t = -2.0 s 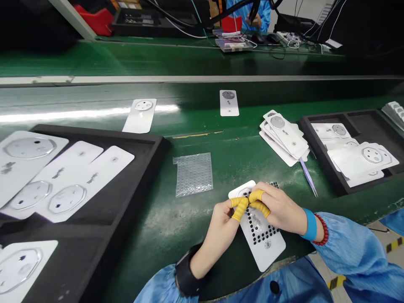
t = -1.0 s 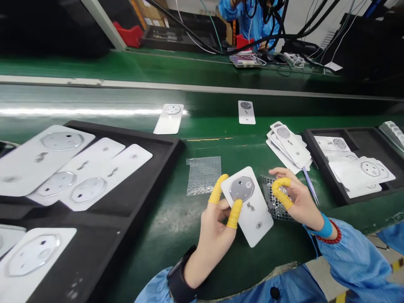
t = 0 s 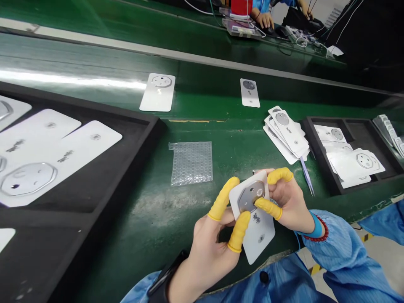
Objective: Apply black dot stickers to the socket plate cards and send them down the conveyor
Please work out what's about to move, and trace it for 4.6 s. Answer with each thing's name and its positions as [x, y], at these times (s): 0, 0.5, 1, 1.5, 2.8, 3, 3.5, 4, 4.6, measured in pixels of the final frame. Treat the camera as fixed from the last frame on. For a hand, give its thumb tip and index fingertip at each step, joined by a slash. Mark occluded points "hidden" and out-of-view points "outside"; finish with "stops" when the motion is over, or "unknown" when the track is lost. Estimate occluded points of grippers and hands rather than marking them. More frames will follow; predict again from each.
clear sheet of black dot stickers: [268, 187] [268, 187] [268, 187] [268, 187] [267, 195] [266, 195] [261, 186] [278, 190] [274, 190]
white socket plate card: [252, 216] [254, 221] [252, 219] [236, 210] [263, 224] [259, 224] [258, 218] [235, 194] [252, 212]
left hand: [244, 219]/[247, 215] [246, 223]/[248, 220] [247, 210]/[241, 177] [241, 193]/[219, 173] [254, 197]/[252, 200] [253, 197]/[251, 201] [245, 199]/[248, 198] [231, 196]/[208, 167] [244, 217]/[252, 206]
right hand: [258, 203]/[265, 192] [258, 209]/[269, 194] [255, 207]/[267, 188] [266, 196]/[265, 178] [263, 199]/[256, 203] [262, 204]/[255, 206] [261, 205]/[250, 204] [274, 184]/[274, 184] [253, 198]/[254, 199]

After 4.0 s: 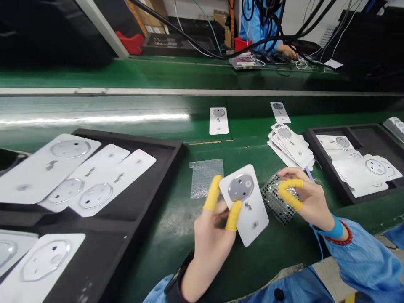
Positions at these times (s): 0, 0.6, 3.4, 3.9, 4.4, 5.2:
clear sheet of black dot stickers: [281, 199] [276, 198] hidden hidden [282, 216] [260, 220]
white socket plate card: [244, 205] [259, 220] [363, 168] stops
white socket plate card: [280, 112] [280, 112] hidden hidden [246, 233] [260, 240]
left hand: [240, 205]/[220, 181] [252, 225]/[259, 214] unknown
right hand: [278, 193]/[278, 193] [258, 206]/[258, 207] unknown

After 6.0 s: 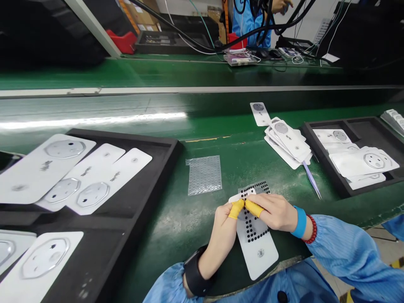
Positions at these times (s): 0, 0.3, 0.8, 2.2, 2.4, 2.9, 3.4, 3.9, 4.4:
clear sheet of black dot stickers: [256, 212] [257, 213] [256, 212] [269, 190] stops
white socket plate card: [254, 235] [253, 236] [254, 235] [240, 211] [243, 219] [245, 222] [244, 223] [243, 222] [237, 222]
left hand: [244, 203]/[246, 217] [245, 201]/[244, 216] [245, 202]/[246, 217] [230, 216]/[231, 195] [234, 218]/[236, 205] [241, 220]/[234, 198] [239, 219]/[232, 191] [242, 215]/[229, 188] [242, 213]/[232, 197]
right hand: [255, 208]/[253, 215] [250, 206]/[245, 204] [250, 204]/[246, 204] [242, 204]/[246, 196] [240, 209]/[252, 184] [244, 212]/[254, 186] [245, 208]/[253, 185] [241, 216]/[251, 186] [247, 210]/[248, 188]

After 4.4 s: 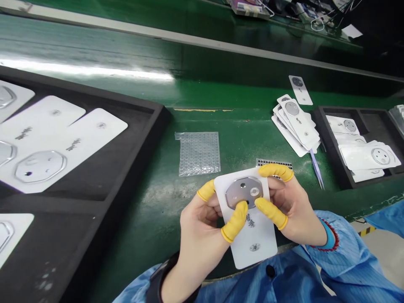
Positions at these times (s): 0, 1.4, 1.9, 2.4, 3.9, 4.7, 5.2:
clear sheet of black dot stickers: [275, 172] [275, 172] [275, 172] [275, 172] [258, 201] [251, 187] [255, 190]
white socket plate card: [246, 217] [241, 209] [230, 199] [221, 190] [274, 249] [251, 211] [236, 212]
white socket plate card: [300, 90] [300, 90] [309, 95] [303, 83] [298, 131] stops
left hand: [251, 206]/[239, 186] [238, 185]/[214, 166] unknown
right hand: [258, 203]/[261, 177] [252, 177]/[254, 150] [315, 83]/[319, 83] [315, 84]/[316, 83] [269, 195]/[254, 195] unknown

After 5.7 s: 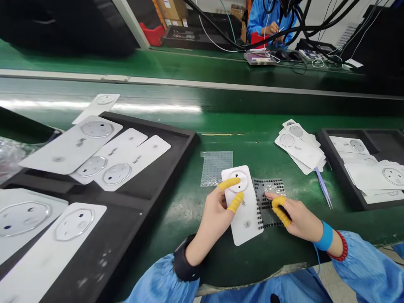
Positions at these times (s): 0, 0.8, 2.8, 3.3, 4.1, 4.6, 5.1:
clear sheet of black dot stickers: [270, 203] [274, 194] [274, 194] [268, 193] [260, 210] [282, 213] [283, 213]
white socket plate card: [242, 205] [262, 218] hidden [385, 176] stops
white socket plate card: [299, 150] [299, 150] [299, 150] [299, 150] [299, 150] [299, 150] [292, 144]
left hand: [247, 194]/[239, 181] [256, 220]/[258, 226] [253, 201]/[245, 190] [260, 202]/[252, 197] [258, 204]/[240, 182] [275, 152]/[265, 144] [279, 138]/[271, 136]
right hand: [278, 210]/[273, 211] [261, 203]/[260, 204] unknown

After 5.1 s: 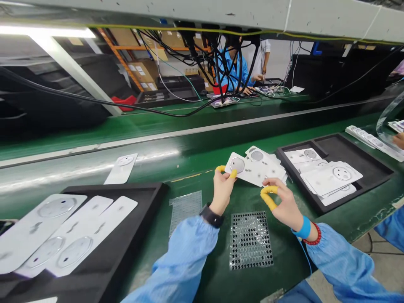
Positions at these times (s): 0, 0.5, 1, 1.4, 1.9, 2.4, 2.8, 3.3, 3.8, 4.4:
clear sheet of black dot stickers: [251, 240] [251, 240] [251, 240] [251, 240] [260, 233] [244, 238] [245, 235] [249, 236] [255, 225] [240, 216]
white socket plate card: [249, 171] [234, 218] [238, 228] [202, 216] [224, 234] [243, 254] [247, 255] [249, 267] [199, 210] [233, 233]
left hand: [238, 168]/[233, 167] [228, 220]/[223, 212] [230, 236]/[231, 225] [193, 209]/[188, 204] [221, 221]/[224, 222] [236, 227]/[243, 227] [242, 234]/[244, 227] [237, 226]/[243, 232] [197, 214]/[177, 197] [218, 248]/[229, 241]
right hand: [263, 196]/[261, 196] [238, 214]/[236, 215] [237, 226]/[242, 200] [249, 222]/[248, 200] [261, 215]/[257, 210] [245, 221]/[239, 222] [243, 222]/[238, 222] [243, 232]/[242, 237] [259, 206]/[257, 207] [235, 226]/[224, 229]

